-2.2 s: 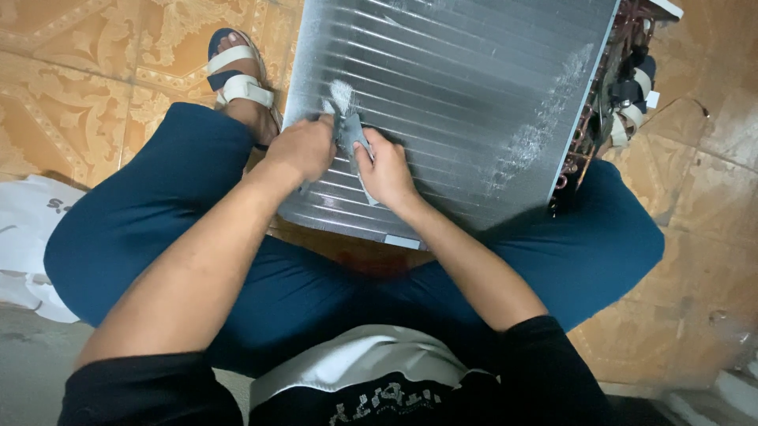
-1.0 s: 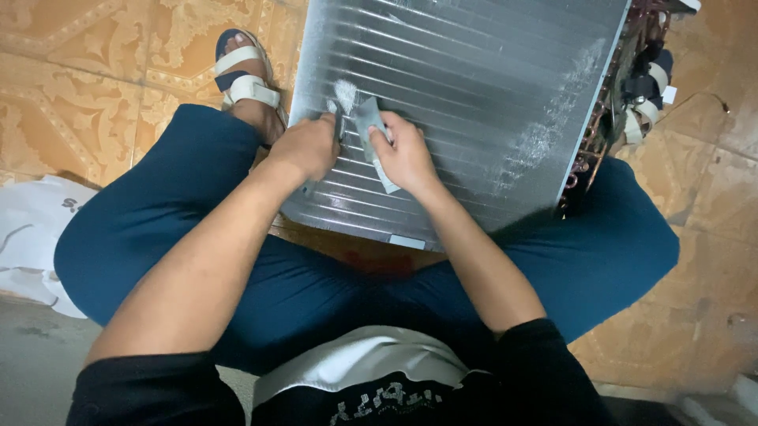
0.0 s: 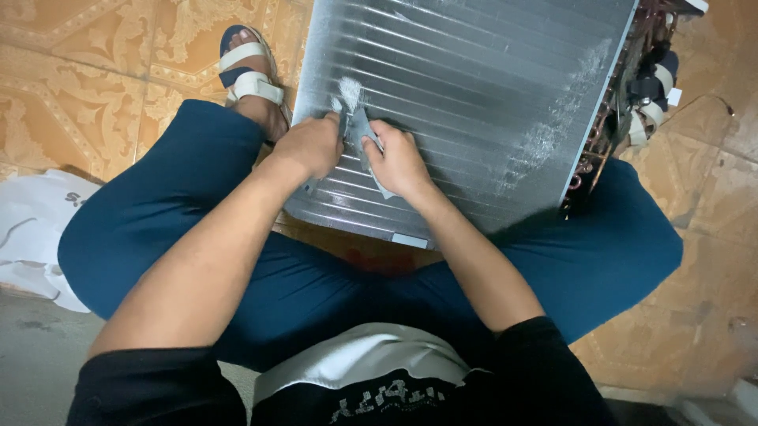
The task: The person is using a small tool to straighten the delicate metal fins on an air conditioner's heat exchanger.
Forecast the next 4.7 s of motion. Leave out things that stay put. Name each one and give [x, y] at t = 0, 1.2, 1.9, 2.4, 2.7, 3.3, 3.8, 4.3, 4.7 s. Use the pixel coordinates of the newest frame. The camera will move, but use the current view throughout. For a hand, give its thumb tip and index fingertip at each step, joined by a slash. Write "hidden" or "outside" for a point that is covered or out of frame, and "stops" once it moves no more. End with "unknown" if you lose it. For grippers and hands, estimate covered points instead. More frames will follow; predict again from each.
flat gray metal scraper: [368, 149] [416, 124] [468, 130] stops
metal scraper with white band: [328, 151] [353, 122] [422, 179] stops
black smartphone: hidden hidden hidden hidden hidden hidden outside [411, 10] [429, 62]
left hand: [336, 142]/[329, 128] [345, 138]/[347, 123] [141, 217]/[150, 213] [289, 266]/[295, 267] [296, 301]/[302, 298] [243, 319]/[249, 313] outside [460, 94]/outside [474, 64]/[464, 38]
right hand: [363, 140]/[362, 132] [414, 118]/[421, 105] [538, 134]/[546, 116] [570, 158]/[571, 150] [570, 155]/[571, 148] [548, 155]/[546, 152] [533, 147]/[531, 138] [502, 137]/[498, 127] [452, 165]/[453, 145]

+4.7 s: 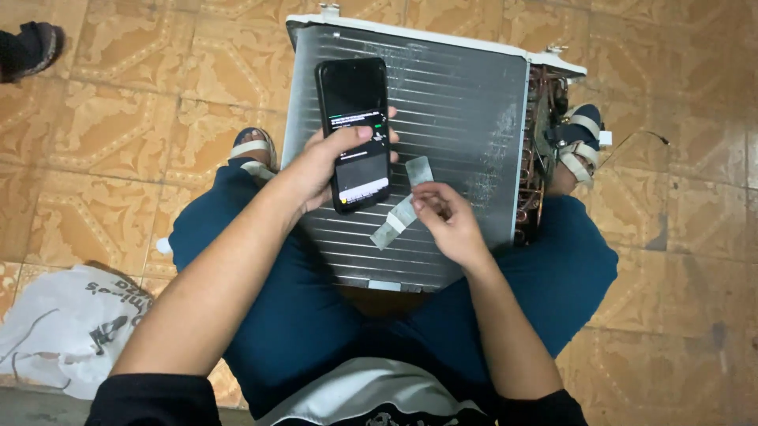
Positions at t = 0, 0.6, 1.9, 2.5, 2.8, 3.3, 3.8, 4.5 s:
black smartphone: [356, 134] [390, 169] [390, 172] [387, 165] [386, 165] stops
left hand: [379, 129]/[381, 116] [403, 162]/[410, 157] [383, 139]/[394, 174] [354, 111]/[399, 156] [357, 104]/[406, 158] [356, 106]/[394, 154] [356, 109]/[407, 151] [355, 108]/[409, 144]
right hand: [415, 207]/[413, 191] [395, 218]/[390, 208] [400, 216]/[397, 191] [403, 217]/[406, 183] [401, 220]/[403, 183] [396, 231]/[402, 178] [392, 232]/[389, 192] [390, 228]/[392, 187]

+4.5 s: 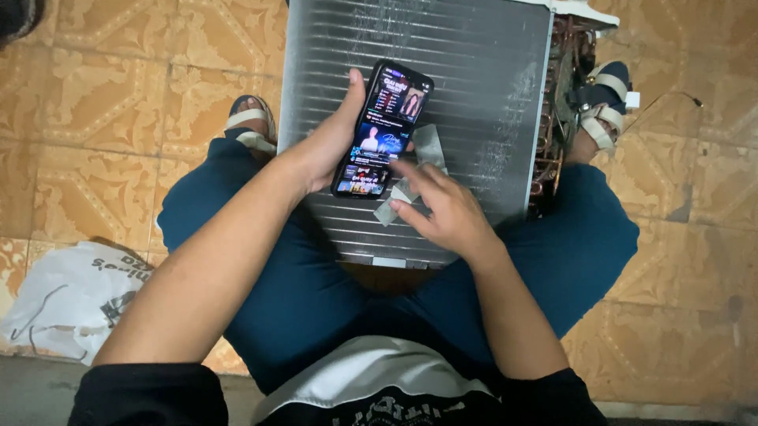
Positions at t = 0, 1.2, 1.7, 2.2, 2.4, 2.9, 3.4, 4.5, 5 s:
black smartphone: [383, 131] [380, 135] [378, 132] [376, 127] [377, 129] [378, 130] [376, 130] [158, 312] hidden
left hand: [349, 72]/[412, 112] [353, 76]/[409, 123] [348, 74]/[409, 116] [342, 68]/[406, 107] [342, 70]/[409, 109] [347, 70]/[406, 111] [346, 70]/[402, 112] [141, 309]/[154, 300] [316, 334]/[310, 336]
right hand: [392, 206]/[394, 161] [393, 201]/[386, 163] [391, 204]/[395, 157] [386, 218]/[374, 185] [387, 212]/[374, 181] [387, 209]/[392, 153] [386, 205]/[397, 147] [428, 177]/[449, 136] [434, 178]/[449, 146]

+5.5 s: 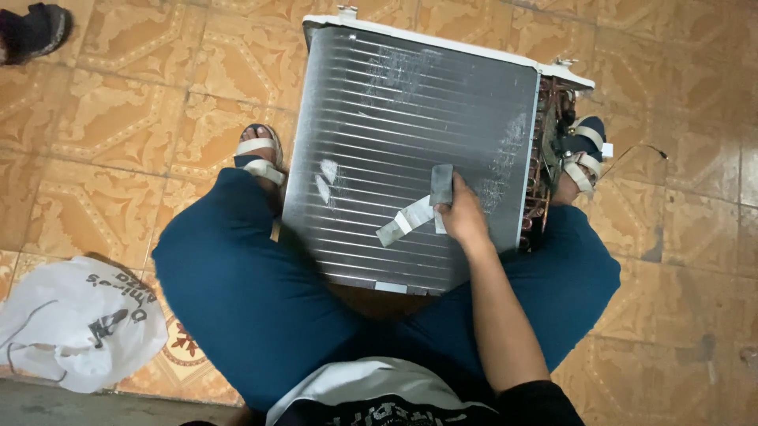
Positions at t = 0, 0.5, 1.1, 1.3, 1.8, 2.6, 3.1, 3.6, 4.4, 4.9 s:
flat gray metal scraper: [442, 195] [491, 182] [501, 174] [496, 173] [485, 177] [358, 180] [349, 186] stops
metal scraper with white band: [405, 221] [405, 221] [399, 214] [395, 216] [401, 208] [316, 181] [301, 196] [299, 201] stops
left hand: [304, 312]/[288, 313] [6, 260]/[48, 255] [399, 224]/[404, 207] [399, 216]/[400, 201] [402, 216]/[413, 210] [293, 192]/[301, 182] [304, 195]/[309, 176] [306, 200]/[310, 187] stops
right hand: [440, 207]/[457, 175] [491, 187]/[493, 168] [508, 165]/[507, 160] [504, 164]/[504, 157] [495, 170]/[498, 162] [354, 177]/[366, 182] [350, 186]/[363, 195] stops

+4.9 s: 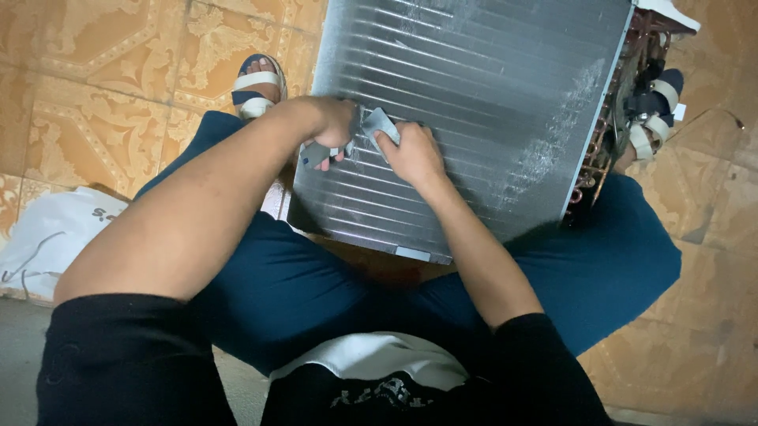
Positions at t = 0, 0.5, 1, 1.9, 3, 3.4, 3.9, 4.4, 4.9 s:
left hand: [337, 140]/[341, 122] [337, 143]/[338, 143] [340, 143]/[336, 158] [343, 146]/[339, 159] [343, 144]/[335, 138] [332, 137]/[332, 109] [338, 137]/[335, 121] [342, 145]/[336, 162] [341, 150]/[336, 166]

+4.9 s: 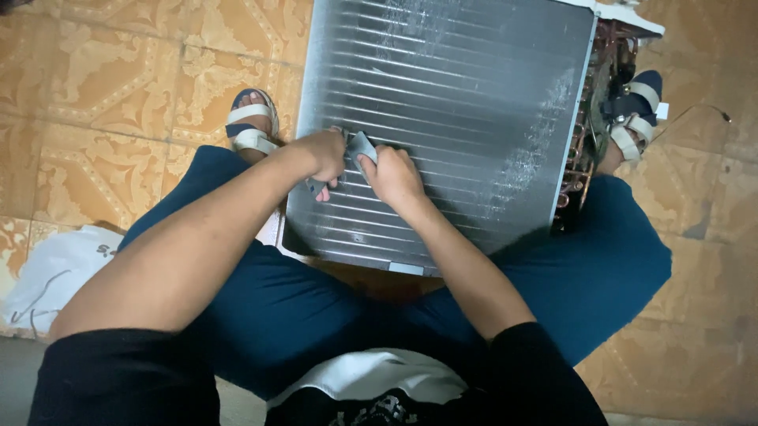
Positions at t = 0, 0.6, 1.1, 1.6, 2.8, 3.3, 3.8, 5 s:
flat gray metal scraper: [366, 150] [363, 151] [362, 151] [363, 151] [361, 151] [361, 149] [361, 150] [375, 137]
left hand: [333, 173]/[329, 188] [336, 168]/[328, 148] [337, 165]/[327, 146] [328, 164]/[326, 143] [330, 160]/[326, 149] [332, 164]/[325, 154] [334, 168]/[325, 143] [327, 165]/[327, 178]
right hand: [361, 158]/[373, 166] [361, 158]/[373, 168] [360, 158]/[372, 167] [359, 159]/[371, 167] [360, 158]/[372, 168] [360, 158]/[370, 168] [359, 159]/[370, 169] [371, 140]/[383, 153]

